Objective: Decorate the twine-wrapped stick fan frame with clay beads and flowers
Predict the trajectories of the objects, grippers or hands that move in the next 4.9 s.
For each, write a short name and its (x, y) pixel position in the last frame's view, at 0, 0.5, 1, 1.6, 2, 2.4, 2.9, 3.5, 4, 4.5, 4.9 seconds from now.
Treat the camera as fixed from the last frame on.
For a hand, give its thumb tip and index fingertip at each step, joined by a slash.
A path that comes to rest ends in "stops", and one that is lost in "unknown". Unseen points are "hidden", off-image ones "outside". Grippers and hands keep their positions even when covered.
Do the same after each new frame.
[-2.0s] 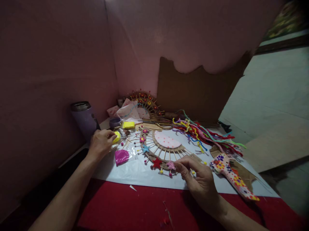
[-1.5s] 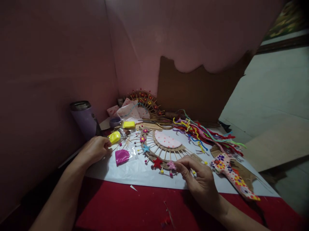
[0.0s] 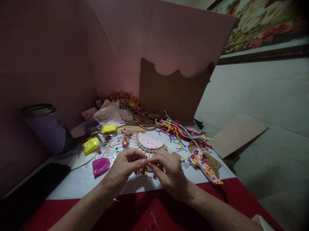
left hand: (149, 161)/(147, 161) (147, 156)/(145, 159) (148, 157)/(147, 159) (147, 159)/(144, 157) (150, 159)/(147, 166) (151, 161)/(148, 169) (146, 154)/(141, 166) (140, 148)/(138, 163) (128, 140)/(122, 148) (133, 144)/(130, 149) (133, 146)/(128, 148)
right hand: (151, 164)/(148, 168) (152, 162)/(148, 160) (151, 164)/(150, 166) (160, 150)/(160, 154) (151, 161)/(153, 163) (152, 166)/(147, 165) (154, 163)/(149, 161) (156, 162)/(152, 159) (158, 162)/(154, 160) (158, 162)/(153, 162) (157, 163)/(152, 162)

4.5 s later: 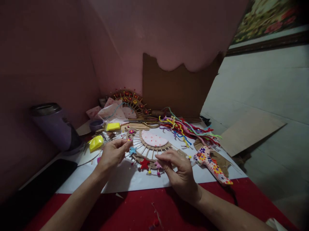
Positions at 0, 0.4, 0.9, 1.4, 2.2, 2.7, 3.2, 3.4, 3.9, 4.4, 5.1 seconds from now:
left hand: (136, 141)/(132, 147) (135, 143)/(131, 145) (132, 147)/(133, 148) (132, 148)/(136, 146) (127, 152)/(133, 151) (128, 153)/(134, 152) (125, 150)/(131, 149) (125, 153)/(131, 154) (126, 156)/(133, 154) (127, 154)/(133, 153) (123, 148)/(130, 143)

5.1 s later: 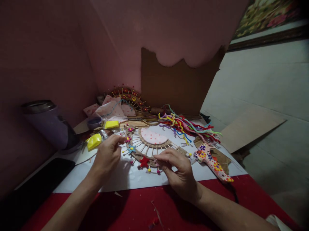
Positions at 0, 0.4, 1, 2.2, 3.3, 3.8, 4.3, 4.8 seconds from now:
small piece of yellow clay: hidden hidden hidden (142, 154) (151, 161) (150, 161) (146, 158) (146, 158)
left hand: (122, 147)/(128, 142) (129, 149)/(130, 151) (131, 148)/(130, 152) (146, 154)/(147, 147) (154, 162)/(154, 160) (154, 162)/(153, 162) (147, 157)/(145, 154) (146, 159)/(148, 155)
right hand: (161, 162)/(154, 161) (160, 162)/(154, 160) (160, 163)/(154, 160) (160, 163)/(152, 160) (156, 163)/(153, 163) (157, 165)/(153, 168) (158, 156)/(159, 160) (157, 154)/(156, 157)

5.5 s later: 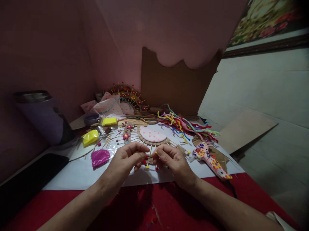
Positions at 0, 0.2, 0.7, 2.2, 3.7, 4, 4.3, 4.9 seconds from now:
left hand: (147, 153)/(149, 152) (146, 152)/(148, 147) (152, 155)/(151, 155) (150, 150)/(148, 155) (136, 146)/(134, 147) (139, 150)/(137, 152) (143, 154)/(145, 157) (143, 155)/(143, 158)
right hand: (157, 150)/(154, 158) (153, 155)/(155, 156) (154, 155)/(152, 156) (159, 149)/(161, 157) (162, 151)/(155, 149) stops

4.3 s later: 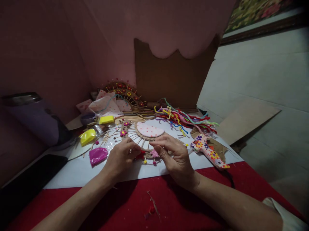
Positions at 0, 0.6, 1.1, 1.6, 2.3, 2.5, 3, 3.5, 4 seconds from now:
left hand: (140, 149)/(142, 153) (140, 151)/(140, 153) (135, 150)/(138, 153) (139, 150)/(139, 154) (135, 151)/(139, 152) (135, 152)/(139, 153) (139, 151)/(142, 153) (139, 151)/(142, 154) (137, 156)/(142, 155)

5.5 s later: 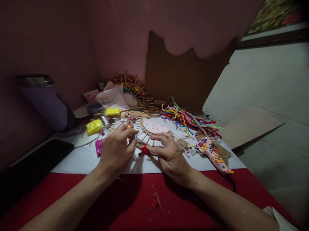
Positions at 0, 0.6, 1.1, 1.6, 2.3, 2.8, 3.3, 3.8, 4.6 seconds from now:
flower-patterned hot glue gun: (211, 153) (211, 153) (211, 153) (211, 153) (211, 153) (209, 150) (217, 152) (255, 154) (170, 153)
left hand: (133, 137)/(139, 133) (134, 137)/(139, 135) (134, 137)/(140, 135) (144, 144)/(149, 138) (146, 134)/(143, 137) (131, 121)/(127, 124) (133, 124)/(129, 124) (136, 123)/(130, 128) (137, 124)/(130, 131)
right hand: (157, 151)/(145, 149) (151, 155)/(144, 152) (159, 151)/(145, 149) (161, 149)/(148, 146) (236, 127)/(223, 123) (213, 155)/(213, 146) (223, 160)/(220, 146) (247, 162)/(248, 169) (166, 161)/(179, 172)

